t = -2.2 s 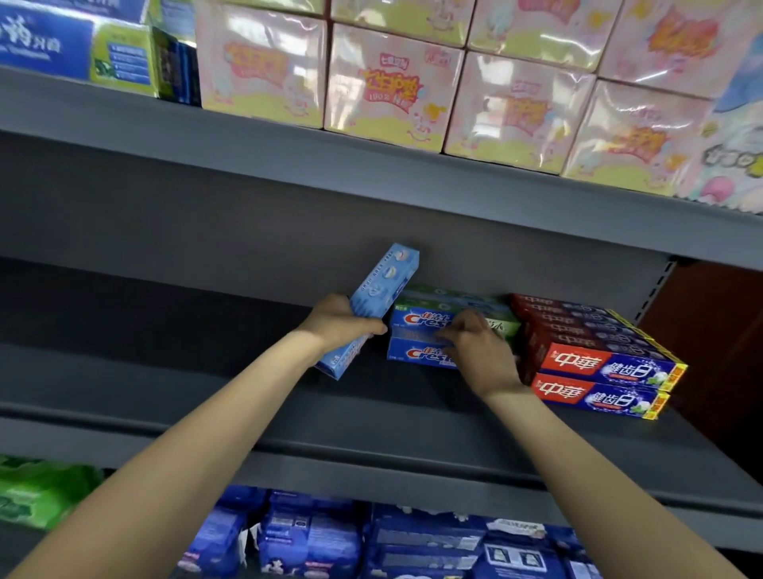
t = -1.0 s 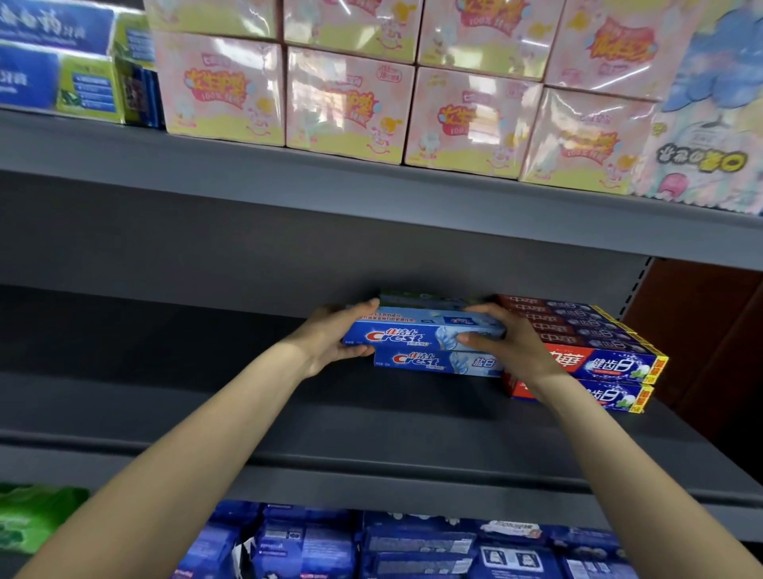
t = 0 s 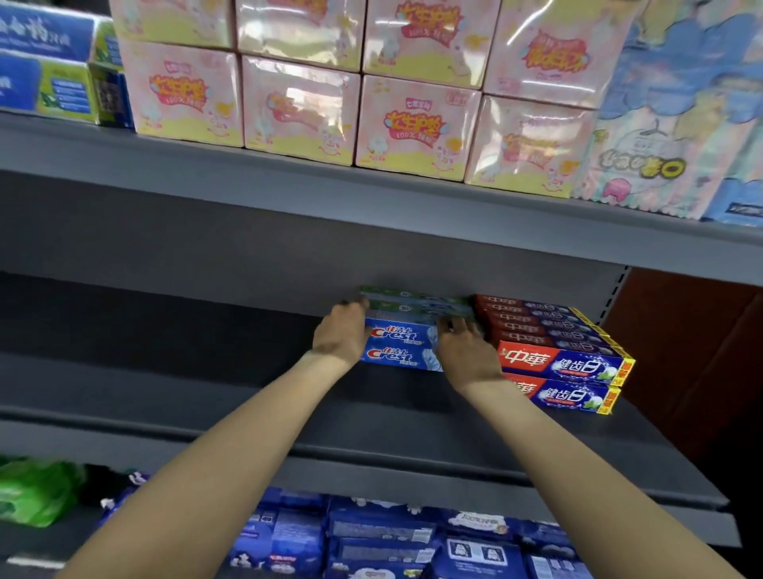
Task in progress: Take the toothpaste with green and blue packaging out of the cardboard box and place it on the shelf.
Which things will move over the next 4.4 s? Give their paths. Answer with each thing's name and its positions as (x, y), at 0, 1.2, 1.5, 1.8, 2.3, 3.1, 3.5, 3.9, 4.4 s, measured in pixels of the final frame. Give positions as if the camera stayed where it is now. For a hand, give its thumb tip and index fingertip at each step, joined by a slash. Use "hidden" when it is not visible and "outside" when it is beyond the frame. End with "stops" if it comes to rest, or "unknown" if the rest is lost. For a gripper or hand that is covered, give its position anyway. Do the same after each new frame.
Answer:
left hand: (371, 321)/(366, 306) outside outside outside outside unknown
right hand: (443, 344)/(443, 318) outside outside outside outside unknown

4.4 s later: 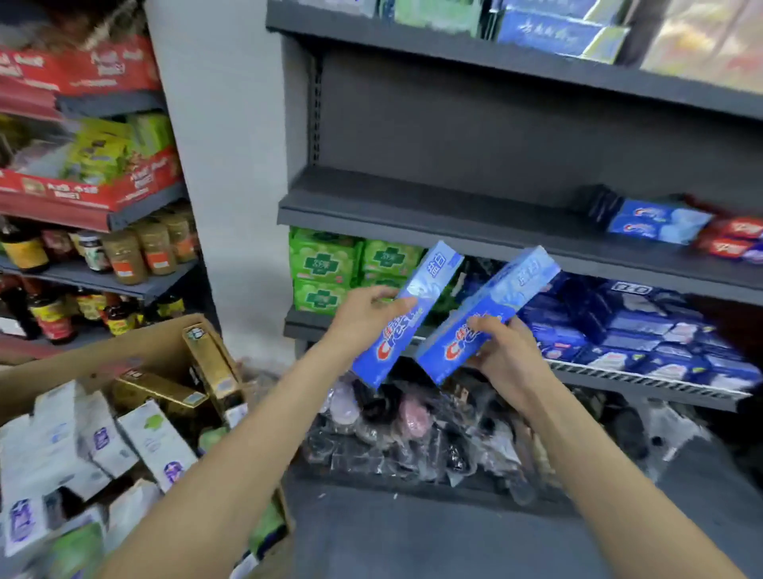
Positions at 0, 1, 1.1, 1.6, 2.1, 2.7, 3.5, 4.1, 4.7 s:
blue Crest toothpaste box: (408, 314) (667, 229) (668, 232) stops
blue Crest toothpaste box: (489, 314) (750, 232) (747, 229) (709, 209) (672, 216) stops
green and blue Crest toothpaste box: (250, 482) (250, 482) (250, 482) (250, 482) (250, 482) (250, 482) (250, 482) (254, 485) (191, 484)
left hand: (414, 305)/(406, 298) (677, 227)/(675, 214) (675, 225)/(677, 216) (690, 219)/(690, 211) (665, 201)/(664, 192) (677, 209)/(670, 200) (389, 360)/(377, 364) (178, 486)/(153, 453) (111, 549)/(103, 505)
right hand: (464, 323)/(473, 314) (761, 224)/outside (757, 221)/outside (718, 205)/(727, 201) (694, 216)/(701, 196) (700, 222)/(692, 202) (424, 368)/(406, 363) (221, 469)/(218, 435) (152, 470)/(161, 444)

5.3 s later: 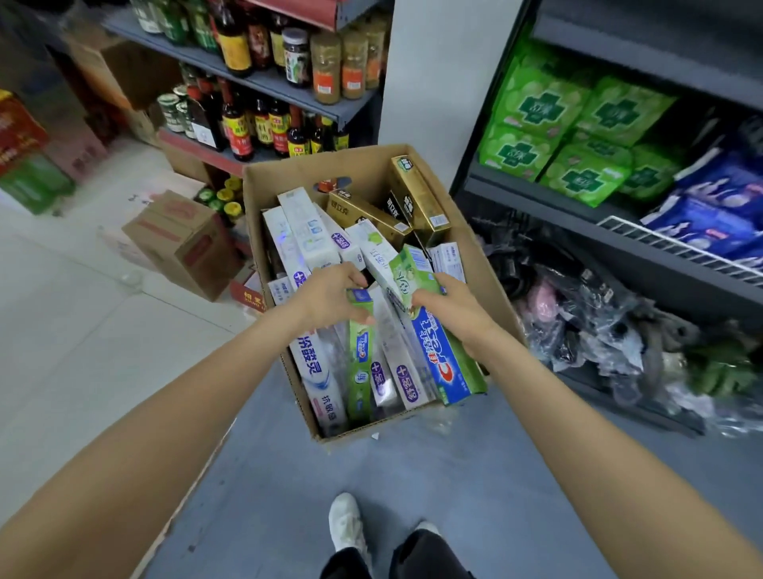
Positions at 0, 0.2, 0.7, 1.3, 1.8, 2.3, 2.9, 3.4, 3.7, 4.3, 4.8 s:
green and blue Crest toothpaste box: (360, 355) (415, 302) outside outside outside outside outside outside outside stops
green and blue Crest toothpaste box: (438, 325) (475, 305) outside outside outside outside outside outside outside outside outside
left hand: (376, 319)/(366, 283) (438, 244)/(430, 225) outside/(728, 129) outside outside outside outside outside outside outside outside
right hand: (411, 298)/(411, 287) (444, 291)/(439, 267) (733, 208)/(717, 188) outside outside outside outside outside outside outside outside

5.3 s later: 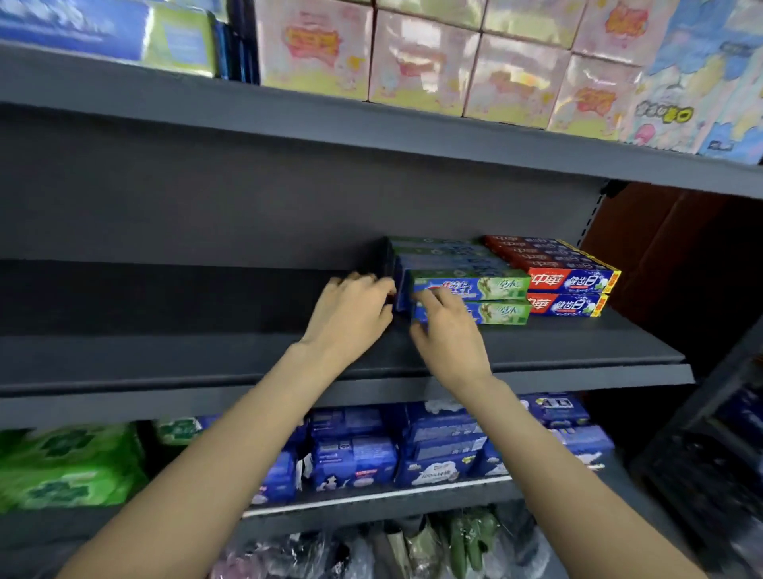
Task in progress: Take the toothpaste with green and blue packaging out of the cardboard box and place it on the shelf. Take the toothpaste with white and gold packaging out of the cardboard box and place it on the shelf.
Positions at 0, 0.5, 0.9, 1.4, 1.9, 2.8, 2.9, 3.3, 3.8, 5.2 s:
white toothpaste box with purple logo: hidden outside outside outside hidden outside outside (61, 479) (242, 276) (291, 269)
white toothpaste box with purple logo: hidden hidden hidden hidden outside outside outside outside (177, 304) (235, 260)
left hand: (392, 294)/(395, 279) outside unknown
right hand: (417, 317)/(413, 292) outside unknown

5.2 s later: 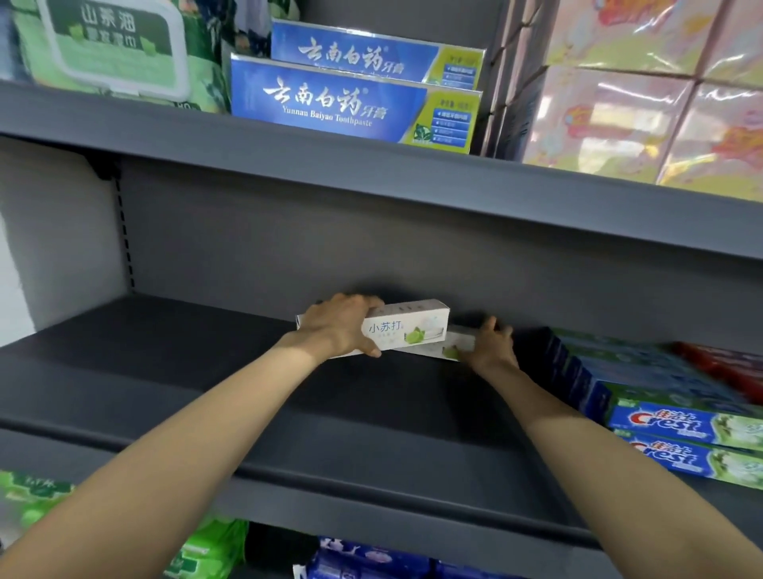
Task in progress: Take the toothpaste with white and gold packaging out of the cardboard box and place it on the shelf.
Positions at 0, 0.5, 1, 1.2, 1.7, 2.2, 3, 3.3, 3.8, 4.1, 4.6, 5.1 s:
white toothpaste box with purple logo: (376, 328) (427, 304) (430, 311) (430, 310) (439, 304) stops
white toothpaste box with purple logo: hidden hidden hidden hidden hidden hidden hidden hidden hidden hidden outside (278, 570)
left hand: (380, 348)/(384, 304) (388, 308)/(359, 286) (375, 323)/(378, 309) (369, 319)/(365, 303) (270, 346)/(287, 340) outside unknown
right hand: (460, 350)/(488, 323) (465, 308)/(465, 302) (468, 315)/(489, 301) (455, 320)/(486, 295) (327, 365)/(313, 346) outside unknown

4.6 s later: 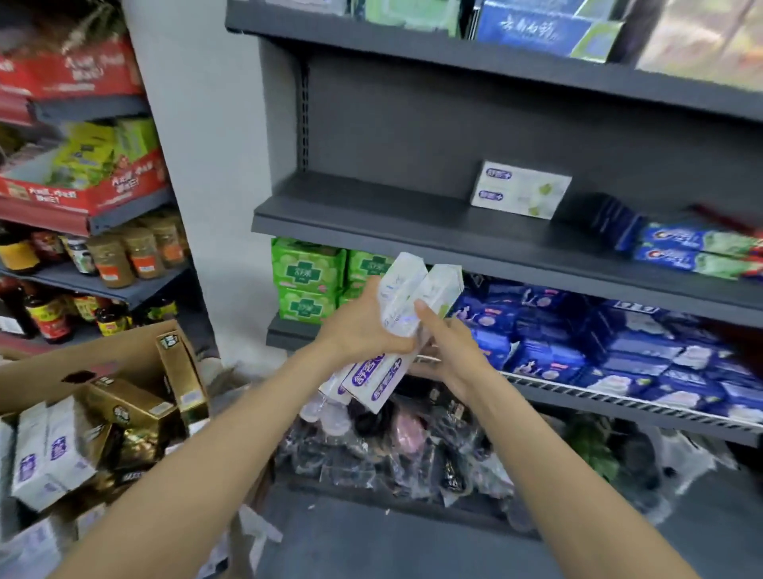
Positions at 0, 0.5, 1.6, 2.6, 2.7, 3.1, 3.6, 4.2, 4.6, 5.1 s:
white toothpaste box with purple logo: (408, 340) (498, 263) (530, 204) (523, 207) (523, 207) (523, 207) (523, 207) (523, 207) hidden hidden
white toothpaste box with purple logo: (379, 325) (471, 249) (507, 175) (510, 184) (513, 183) (535, 176) (526, 178) (526, 179) (526, 179) hidden
left hand: (419, 341)/(393, 291) (502, 256)/(496, 227) (526, 195)/(517, 158) (525, 202)/(521, 174) (524, 194)/(516, 161) (501, 177)/(496, 160) (495, 184)/(491, 169) (455, 220)/(449, 225) (284, 361)/(278, 365) (79, 481)/(73, 431)
right hand: (415, 301)/(405, 324) (553, 216)/(537, 208) (570, 187)/(568, 185) (546, 176)/(545, 167) (550, 178)/(549, 171) (573, 173)/(579, 170) (557, 184)/(567, 168) (477, 227)/(467, 221) (316, 362)/(304, 362) (148, 478)/(162, 430)

